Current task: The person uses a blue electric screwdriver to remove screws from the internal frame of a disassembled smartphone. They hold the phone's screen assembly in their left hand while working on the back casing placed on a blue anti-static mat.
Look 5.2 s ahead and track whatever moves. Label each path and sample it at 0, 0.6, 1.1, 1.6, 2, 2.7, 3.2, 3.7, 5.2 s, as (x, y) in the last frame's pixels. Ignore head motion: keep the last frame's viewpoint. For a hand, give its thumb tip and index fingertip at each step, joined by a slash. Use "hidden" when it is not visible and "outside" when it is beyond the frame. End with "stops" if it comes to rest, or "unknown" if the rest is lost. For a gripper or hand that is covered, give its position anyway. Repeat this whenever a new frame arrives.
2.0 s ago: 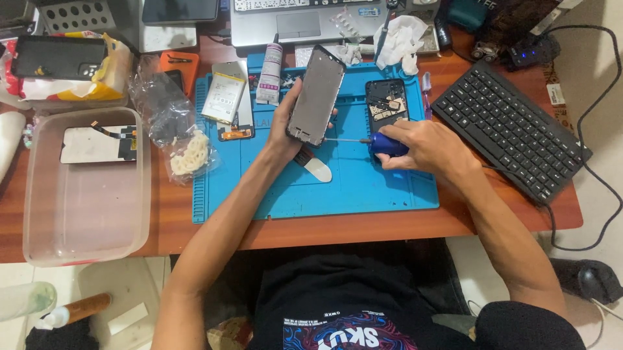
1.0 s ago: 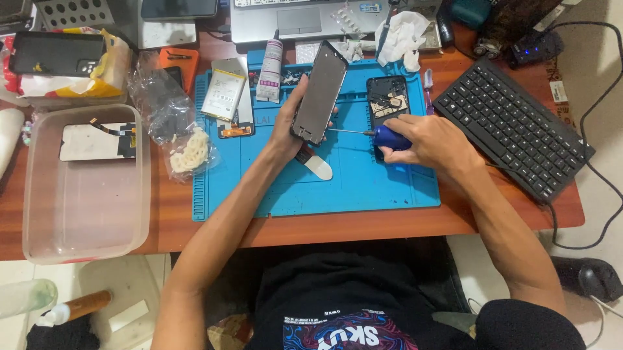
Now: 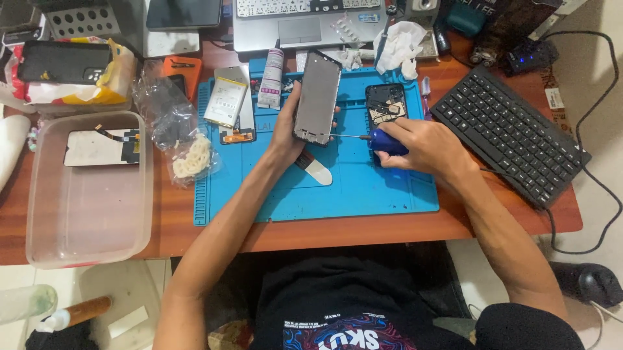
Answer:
grey smartphone frame with black rim: (317, 97) (309, 93) (311, 94) (312, 95) (323, 102) (331, 105) (333, 109) (339, 114) (339, 114)
blue electric screwdriver: (388, 143) (389, 142) (388, 142) (388, 142) (389, 141) (391, 139) (395, 131) (394, 133) (403, 132)
left hand: (295, 82)/(332, 96) (285, 87)/(323, 93) (286, 87)/(323, 94) (289, 87)/(326, 96) (329, 93)/(312, 85) (335, 115)/(326, 92) (326, 120)/(317, 81) (340, 125)/(342, 85) (337, 128)/(344, 111)
right hand: (377, 153)/(382, 128) (376, 151)/(380, 126) (376, 152)/(379, 127) (375, 152)/(378, 127) (375, 151)/(379, 125) (377, 147)/(381, 122) (385, 140)/(390, 116) (383, 142)/(389, 119) (395, 143)/(402, 119)

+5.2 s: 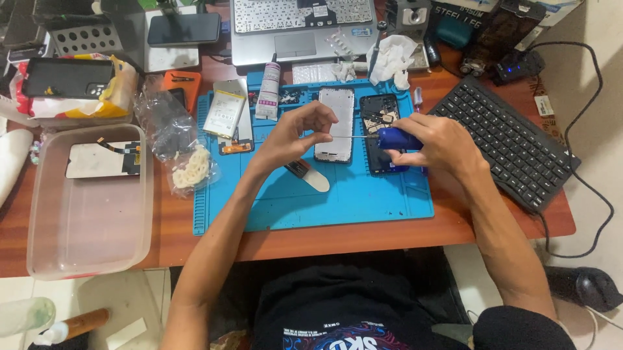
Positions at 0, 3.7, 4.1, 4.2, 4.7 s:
blue electric screwdriver: (397, 140) (399, 116) (398, 120) (398, 119) (402, 115)
right hand: (389, 151)/(395, 128) (388, 126)/(397, 105) (386, 130)/(395, 109) (386, 129)/(395, 108) (389, 128)/(402, 106)

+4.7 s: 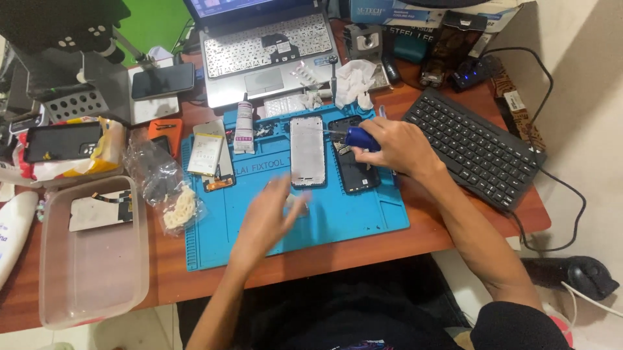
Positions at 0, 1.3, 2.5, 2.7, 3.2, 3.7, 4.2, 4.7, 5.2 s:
grey smartphone frame with black rim: (308, 151) (274, 125) stops
blue electric screwdriver: (363, 140) (364, 138) (359, 152) (359, 153) (358, 153) (358, 152) (359, 152) (357, 159) (357, 162)
left hand: (314, 209)/(309, 196) (268, 124)/(264, 115) (248, 123)/(260, 103) (249, 124)/(261, 104) (247, 124)/(261, 103) (246, 125)/(261, 103) (249, 125)/(262, 104) stops
right hand: (353, 154)/(362, 132) (350, 146)/(355, 124) (349, 162)/(348, 139) (348, 163)/(348, 140) (349, 164)/(349, 142) (349, 164)/(348, 141) (350, 163)/(352, 143) (349, 173)/(352, 152) (349, 177)/(353, 155)

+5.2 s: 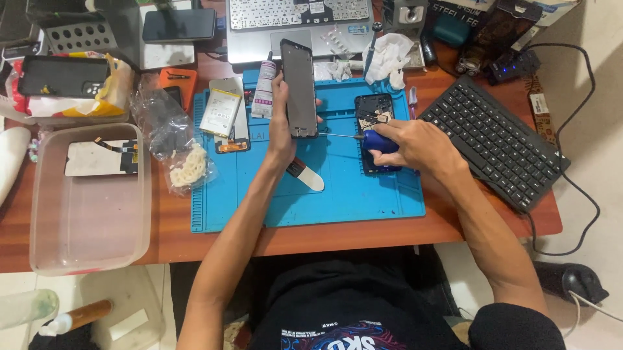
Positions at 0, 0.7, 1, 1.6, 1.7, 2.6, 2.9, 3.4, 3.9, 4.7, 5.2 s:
grey smartphone frame with black rim: (299, 88) (290, 87) (290, 86) (286, 87) (284, 88) (289, 83) stops
blue electric screwdriver: (381, 142) (384, 138) (382, 139) (384, 136) (385, 132) (393, 125) stops
left hand: (280, 85)/(293, 69) (267, 88)/(283, 66) (265, 89)/(281, 66) (266, 87)/(292, 68) (294, 89)/(295, 77) (317, 97)/(296, 75) (310, 98)/(292, 80) (314, 95)/(298, 83) (314, 96)/(296, 82) (311, 98)/(290, 83) (310, 98)/(289, 82)
right hand: (371, 157)/(377, 135) (372, 151)/(377, 127) (370, 154)/(375, 130) (371, 151)/(376, 129) (373, 144)/(377, 122) (379, 138)/(388, 117) (381, 136)/(390, 117) (381, 139)/(391, 118) stops

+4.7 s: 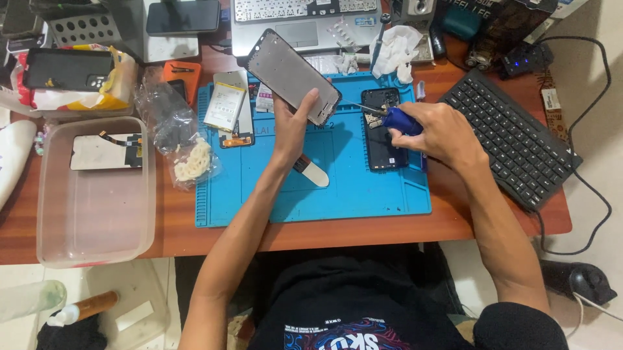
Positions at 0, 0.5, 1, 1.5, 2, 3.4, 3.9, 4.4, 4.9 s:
left hand: (316, 93)/(295, 76) (315, 92)/(295, 76) (315, 92)/(295, 77) (315, 95)/(292, 74) (309, 93)/(283, 72) (316, 93)/(296, 73) (314, 95)/(292, 73) stops

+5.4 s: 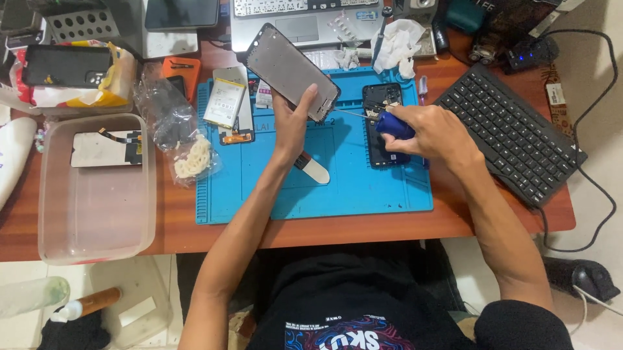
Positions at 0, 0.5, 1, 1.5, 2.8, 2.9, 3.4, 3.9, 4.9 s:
left hand: (315, 91)/(291, 72) (313, 91)/(288, 70) (314, 88)/(290, 70) (314, 89)/(291, 71) (306, 85)/(281, 64) (306, 85)/(280, 63) (311, 85)/(287, 62) (312, 85)/(289, 62) (308, 89)/(280, 65)

